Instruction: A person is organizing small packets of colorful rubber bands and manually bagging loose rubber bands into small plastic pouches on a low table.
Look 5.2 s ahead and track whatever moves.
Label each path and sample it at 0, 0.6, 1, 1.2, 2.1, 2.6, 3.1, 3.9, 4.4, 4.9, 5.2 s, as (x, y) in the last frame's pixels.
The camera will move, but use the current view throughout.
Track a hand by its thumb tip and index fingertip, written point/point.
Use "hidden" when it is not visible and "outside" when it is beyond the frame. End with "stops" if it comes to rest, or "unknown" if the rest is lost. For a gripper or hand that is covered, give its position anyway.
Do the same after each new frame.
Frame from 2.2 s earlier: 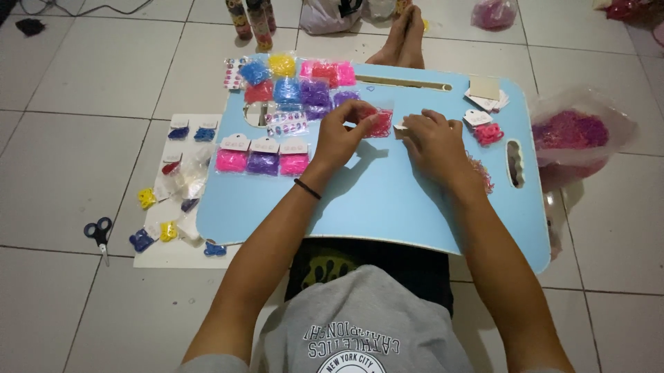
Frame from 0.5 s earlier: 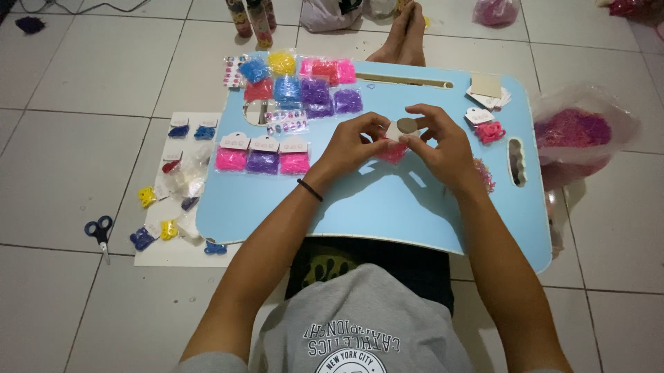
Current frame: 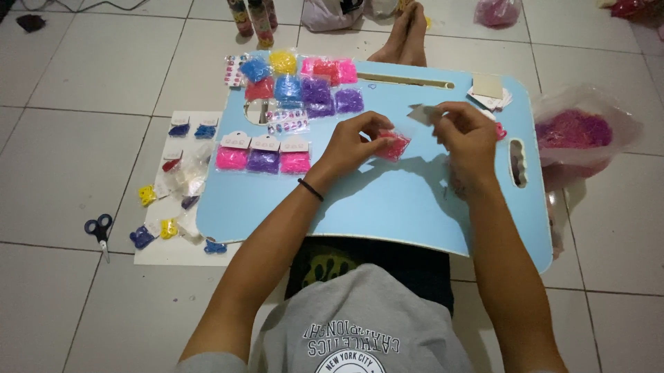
red rubber band packet: (392, 146) (396, 152) (398, 156) (398, 155) (395, 154) (392, 144) (439, 90) stops
white folded header card: (421, 114) (431, 115) (417, 134) (412, 138) (402, 133) (399, 123) (446, 70) (441, 72) stops
left hand: (392, 142)/(391, 127) (396, 149)/(395, 134) (395, 155)/(397, 138) (397, 154)/(399, 129) (394, 144)/(393, 130) (388, 128)/(388, 123) (383, 121)/(384, 110) stops
right hand: (434, 116)/(432, 112) (436, 114)/(445, 96) (426, 123)/(420, 117) (423, 125)/(416, 119) (408, 131)/(410, 115) (407, 131)/(408, 125) (458, 82)/(463, 66) (457, 80)/(453, 74) (480, 95)/(490, 83) (505, 76)/(504, 82) (505, 73)/(502, 61)

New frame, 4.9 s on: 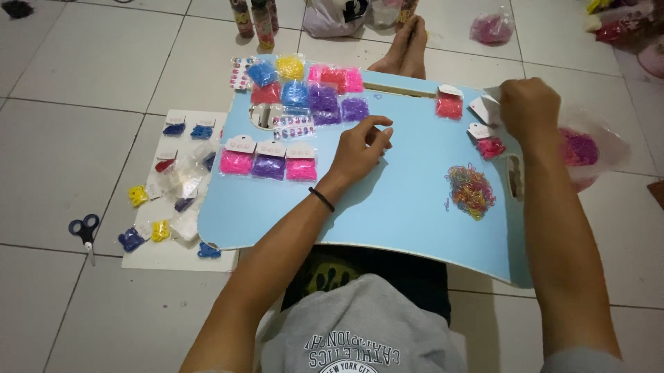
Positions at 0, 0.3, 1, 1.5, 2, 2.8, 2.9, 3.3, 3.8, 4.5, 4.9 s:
red rubber band packet: (448, 106) (448, 106) (448, 106) (448, 106) (448, 106) (448, 106) (448, 106) (448, 106) (448, 106) (458, 99) (464, 95)
white folded header card: (449, 90) (449, 90) (449, 90) (449, 90) (449, 90) (449, 90) (449, 90) (449, 90) (449, 90) (464, 88) (472, 87)
pink rubber band packet with header card: (300, 165) (300, 165) (300, 165) (300, 165) (301, 160) (329, 164) (337, 148) (358, 127) (418, 110) (539, 57) (510, 81)
stack of white paper cards: (486, 108) (490, 105) (494, 105) (501, 106) (509, 108) stops
left hand: (388, 134)/(391, 125) (388, 132)/(391, 125) (387, 132)/(391, 124) (388, 132)/(390, 120) (294, 172)/(296, 159) (325, 155)/(323, 147) (331, 143)/(327, 137) (351, 127)/(343, 119) (409, 108)/(401, 105) (496, 73)/(476, 64) (461, 100)/(461, 98)
right hand: (508, 93)/(506, 99) (508, 90)/(505, 79) (493, 102)/(490, 93) (479, 93)/(494, 64) (315, 152)/(322, 144) (338, 153)/(335, 139) (345, 144)/(344, 128) (362, 139)/(358, 133) (406, 122)/(428, 81) (506, 74)/(531, 52) (490, 102)/(503, 79)

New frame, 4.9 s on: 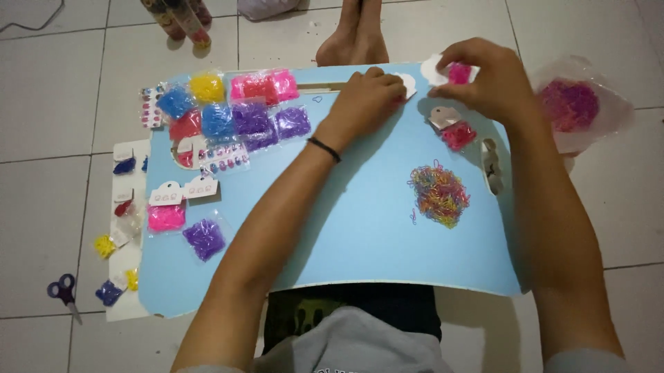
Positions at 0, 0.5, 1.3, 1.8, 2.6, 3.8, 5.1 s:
red rubber band packet: (400, 95) (375, 97) (377, 97) (377, 99) (381, 96) (375, 102) (375, 102)
white folded header card: (408, 84) (392, 87) (386, 86) (386, 89) (390, 87) (380, 113) (380, 113)
pink rubber band packet with header card: (449, 72) (415, 88) (411, 94) (412, 96) (414, 93) (415, 102) (415, 102)
left hand: (400, 100)/(401, 95) (381, 114)/(385, 93) (387, 113)/(396, 60) (387, 116)/(395, 62) (392, 113)/(395, 61) (167, 223)/(160, 206) (213, 252)/(202, 218)
right hand: (433, 97)/(442, 68) (411, 114)/(409, 90) (405, 117)/(399, 86) (406, 122)/(401, 86) (413, 114)/(403, 87) (348, 246)/(332, 225) (220, 197)/(224, 183)

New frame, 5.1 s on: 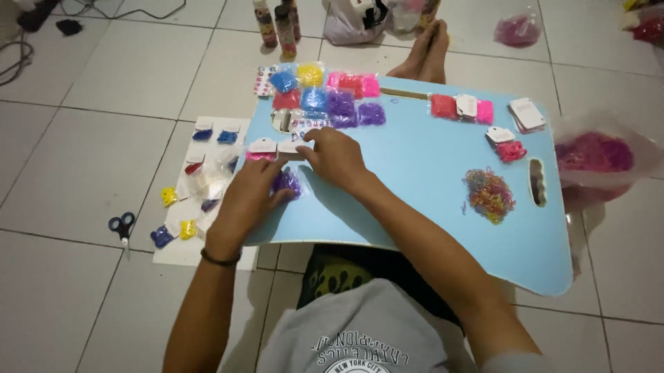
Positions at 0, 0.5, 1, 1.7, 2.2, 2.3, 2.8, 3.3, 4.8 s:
purple rubber band packet: (287, 184) (286, 190) (307, 188) (356, 190) (432, 112) (450, 97) (475, 82) (471, 90) (465, 92)
white folded header card: (292, 146) (292, 157) (318, 168) (371, 171) (462, 104) (478, 91) (501, 76) (494, 82) (490, 87)
left hand: (291, 194)/(288, 164) (291, 201)/(284, 179) (321, 196)/(302, 172) (377, 196)/(365, 168) (441, 114)/(437, 94) (452, 96)/(455, 81) (483, 78)/(479, 67) (476, 108)/(485, 73) (490, 95)/(489, 58)
right hand: (305, 151)/(307, 143) (308, 163)/(305, 159) (331, 168)/(335, 169) (381, 173)/(383, 156) (464, 112)/(468, 93) (480, 101)/(484, 80) (498, 85)/(507, 75) (489, 92)/(501, 80) (491, 100)/(493, 84)

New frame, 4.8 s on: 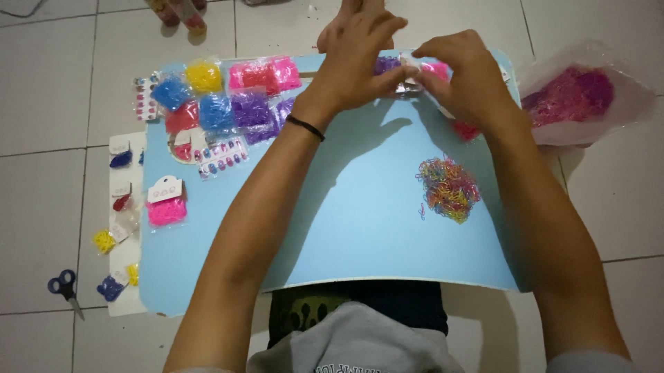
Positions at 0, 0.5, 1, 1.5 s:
purple rubber band packet: (389, 70) (371, 92) stops
white folded header card: (410, 66) (395, 88) stops
left hand: (416, 72)/(405, 25) (208, 136)/(193, 105) (175, 195)/(173, 170) (171, 208)/(173, 198)
right hand: (419, 75)/(419, 54) (442, 81)/(442, 62) (429, 112)/(430, 89) (371, 142)/(363, 122)

